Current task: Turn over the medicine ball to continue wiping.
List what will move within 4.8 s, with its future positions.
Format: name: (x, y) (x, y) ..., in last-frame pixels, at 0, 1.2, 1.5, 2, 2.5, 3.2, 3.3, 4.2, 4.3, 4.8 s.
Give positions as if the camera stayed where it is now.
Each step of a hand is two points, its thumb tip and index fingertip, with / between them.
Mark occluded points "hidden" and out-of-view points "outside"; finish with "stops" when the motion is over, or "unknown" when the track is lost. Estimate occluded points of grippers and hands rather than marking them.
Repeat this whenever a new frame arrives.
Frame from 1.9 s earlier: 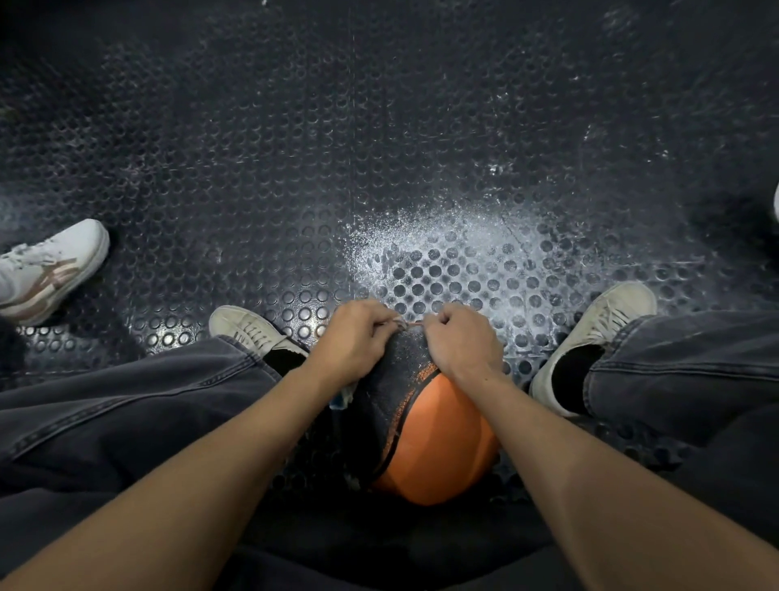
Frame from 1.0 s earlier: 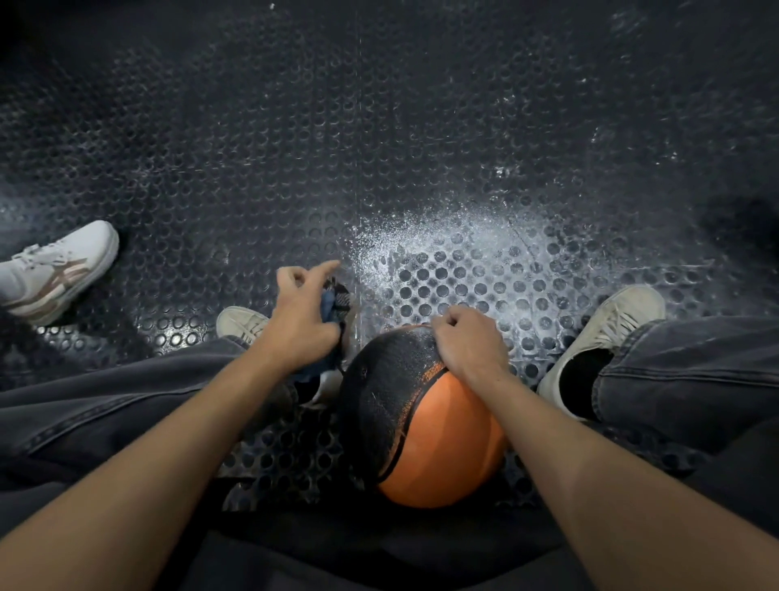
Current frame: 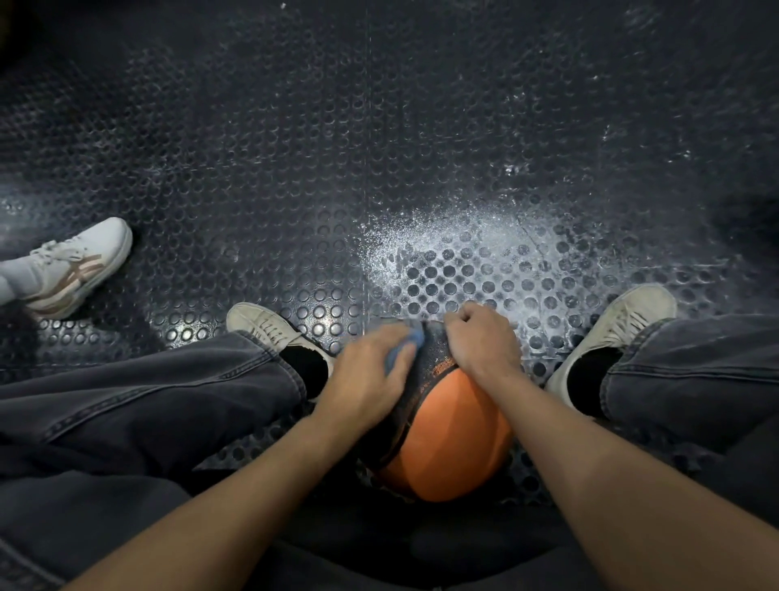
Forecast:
orange and black medicine ball: (431, 411) (441, 372) (442, 364) (444, 355) (446, 352) (445, 352) (448, 351) (445, 355) stops
blue and gray cloth: (399, 344) (378, 313) (407, 298) (415, 300) (423, 304) (426, 339) (433, 311) (401, 291) (421, 322) (393, 300)
left hand: (412, 341)/(419, 327) (386, 299)/(392, 292) (419, 293)/(426, 283) (432, 313)/(439, 291) (430, 324)/(443, 307) (428, 378)/(452, 357) (434, 334)/(453, 313) (413, 298)/(427, 277) (425, 356)/(450, 339) (400, 301)/(410, 277)
right hand: (449, 311)/(454, 333) (454, 308)/(451, 294) (468, 293)/(455, 282) (473, 275)/(459, 268) (464, 273)/(453, 267) (479, 273)/(462, 268) (477, 271)/(461, 265) (471, 273)/(458, 270) (478, 271)/(463, 271) (464, 276)/(448, 274)

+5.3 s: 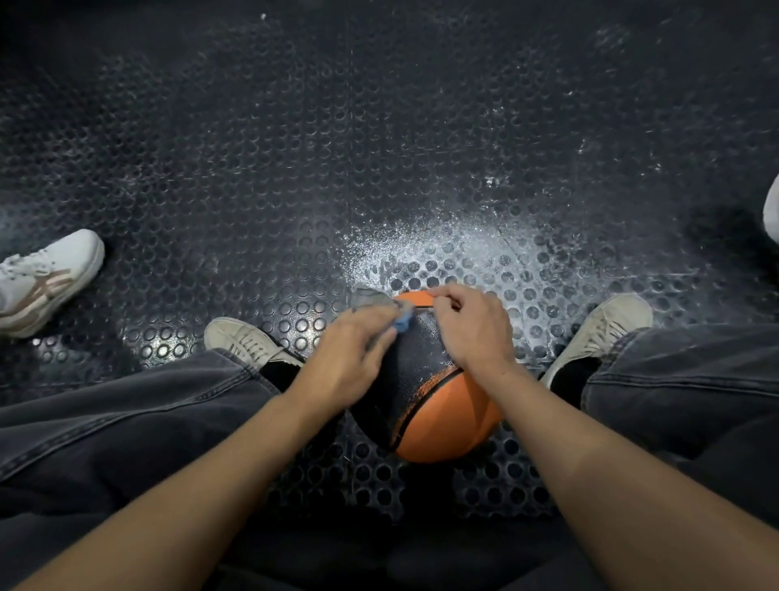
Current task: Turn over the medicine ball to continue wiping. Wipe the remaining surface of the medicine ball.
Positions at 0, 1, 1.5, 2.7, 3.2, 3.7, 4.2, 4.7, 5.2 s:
orange and black medicine ball: (427, 375) (413, 370) (414, 370) (410, 368) (415, 367) (413, 369) (417, 371) (415, 383) (420, 390)
blue and gray cloth: (382, 310) (392, 323) (387, 316) (376, 302) (385, 341) (373, 305) (356, 332) (339, 354) (339, 406)
left hand: (396, 332)/(407, 318) (410, 358)/(426, 354) (391, 342)/(411, 323) (386, 316)/(403, 302) (394, 373)/(413, 356) (367, 298)/(373, 283) (359, 289)/(367, 288) (358, 300)/(367, 301) (335, 353)/(349, 356)
right hand: (442, 292)/(427, 290) (438, 290)/(422, 282) (440, 291)/(424, 284) (444, 291)/(430, 289) (454, 286)/(437, 291) (446, 290)/(429, 293) (448, 293)/(431, 299) (440, 294)/(427, 293) (455, 309)/(448, 343)

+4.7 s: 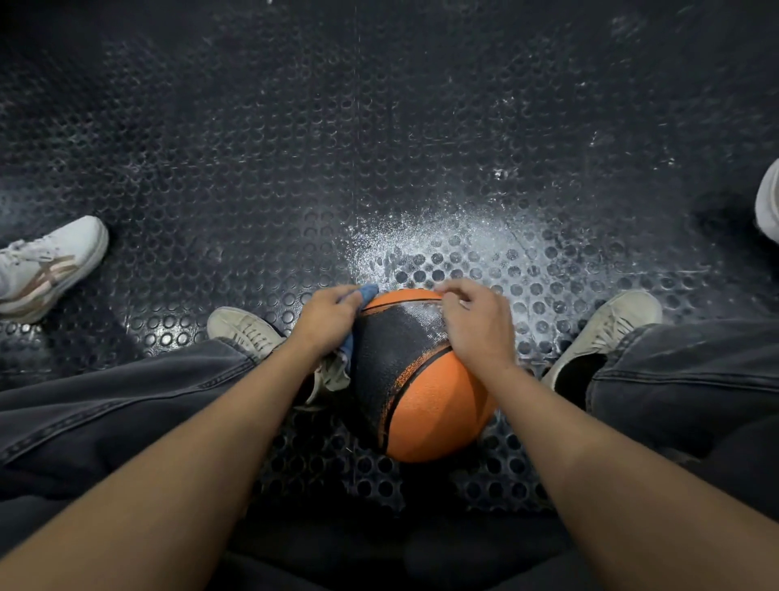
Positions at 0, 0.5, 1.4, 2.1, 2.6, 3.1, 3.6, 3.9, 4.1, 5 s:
orange and black medicine ball: (420, 375) (424, 382) (456, 348) (464, 342) (461, 344) (448, 344) (441, 338) stops
blue and gray cloth: (343, 345) (343, 397) (395, 312) (418, 296) (425, 323) (383, 290) (407, 318) (390, 292) (390, 285) (413, 308)
left hand: (364, 291)/(372, 291) (339, 344)/(353, 347) (416, 335)/(424, 307) (438, 310)/(456, 281) (435, 354)/(456, 326) (394, 294)/(407, 279) (422, 340)/(444, 312) (408, 310)/(427, 283) (397, 296)/(417, 284) (429, 334)/(440, 318)
right hand: (447, 286)/(434, 285) (461, 302)/(453, 336) (479, 272)/(473, 267) (493, 265)/(484, 273) (502, 271)/(497, 283) (471, 268)/(462, 259) (477, 270)/(473, 267) (474, 267)/(469, 254) (475, 273)/(466, 259) (476, 275)/(464, 265)

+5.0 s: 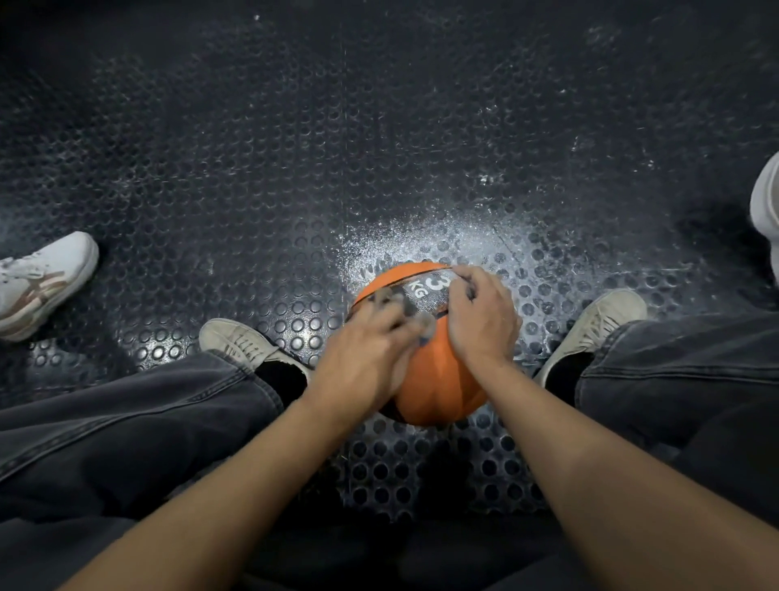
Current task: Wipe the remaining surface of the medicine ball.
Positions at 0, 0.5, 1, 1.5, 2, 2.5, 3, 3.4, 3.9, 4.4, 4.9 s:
orange and black medicine ball: (428, 344) (426, 346) (426, 346) (424, 349) (425, 357) (423, 357) (423, 356) (422, 358) (424, 354) (423, 355) (419, 357)
blue and gray cloth: (400, 313) (398, 317) (390, 308) (386, 302) (374, 334) (375, 337) (393, 334) (386, 332) (406, 308) (390, 325) (372, 322)
left hand: (416, 339)/(427, 322) (423, 332)/(419, 332) (408, 312)/(412, 290) (400, 324)/(408, 318) (396, 327)/(405, 321) (392, 313)/(390, 305) (416, 339)/(418, 340) (406, 344)/(404, 343) (431, 320)/(416, 332) (417, 359)/(417, 361) (389, 305)/(396, 301)
right hand: (462, 280)/(451, 270) (458, 281)/(449, 277) (451, 279)/(442, 277) (447, 283)/(438, 282) (446, 281)/(441, 293) (448, 283)/(441, 289) (453, 284)/(448, 290) (449, 282)/(445, 294) (446, 272)/(440, 286) (446, 273)/(442, 290) (442, 280)/(437, 288)

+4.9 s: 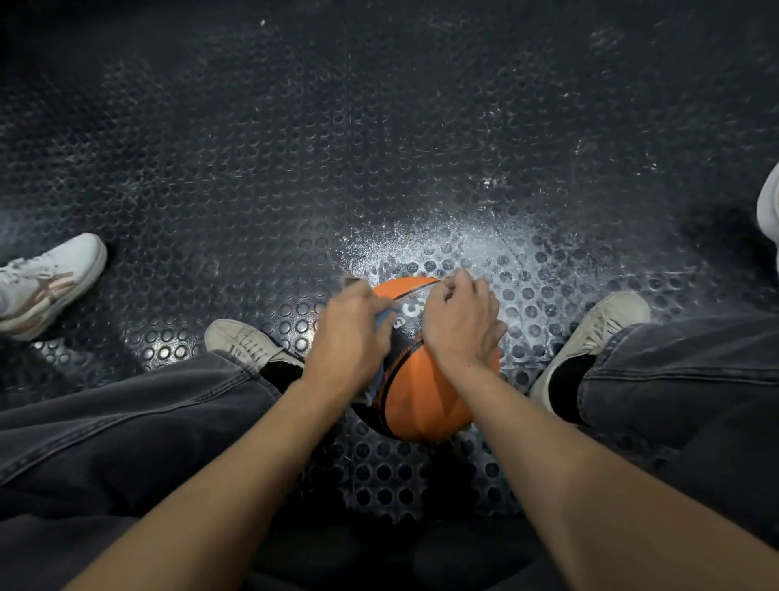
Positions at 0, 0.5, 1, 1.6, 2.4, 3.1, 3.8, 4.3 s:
blue and gray cloth: (376, 323) (373, 335) (386, 342) (358, 315) (397, 336) (386, 351) (361, 336) (340, 346)
left hand: (394, 307)/(400, 303) (394, 322)/(398, 322) (405, 338)/(407, 343) (385, 323)/(385, 325) (414, 350)/(412, 355) (408, 338)/(408, 343) (382, 309)/(385, 311) (376, 335)/(342, 276)
right hand: (446, 283)/(441, 290) (438, 283)/(434, 292) (442, 283)/(441, 286) (440, 285)/(440, 287) (449, 286)/(442, 293) (447, 283)/(440, 295) (440, 285)/(438, 300) (462, 273)/(456, 286)

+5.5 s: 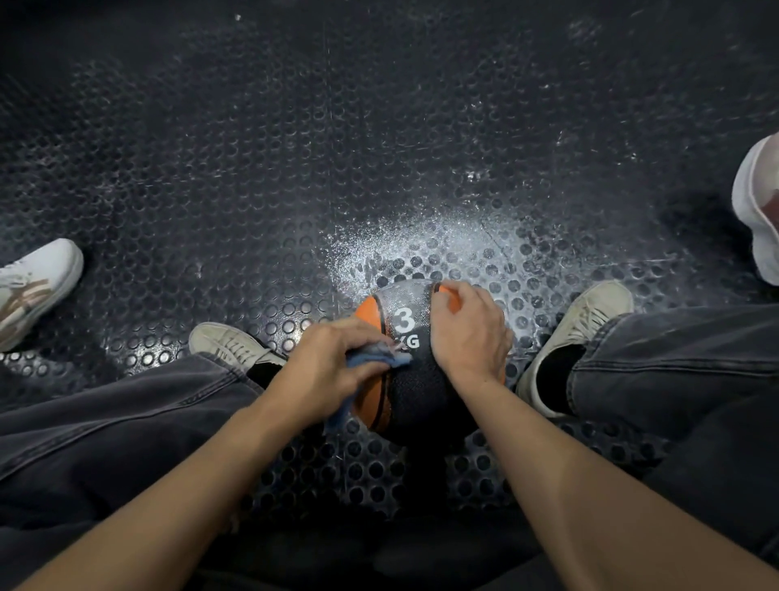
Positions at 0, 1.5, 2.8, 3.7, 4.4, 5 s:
orange and black medicine ball: (422, 362) (415, 369) (419, 365) (415, 358) (418, 356) (433, 325)
blue and gray cloth: (366, 361) (418, 315) (413, 345) (422, 368) (348, 334) (382, 304)
left hand: (392, 364)/(397, 345) (428, 319)/(433, 314) (430, 347)/(431, 339) (436, 368)/(437, 355) (349, 277)/(367, 308) (388, 274)/(384, 260)
right hand: (445, 290)/(441, 281) (454, 301)/(433, 295) (465, 294)/(443, 288) (479, 299)/(462, 289) (466, 286)/(449, 319) (468, 266)/(468, 254)

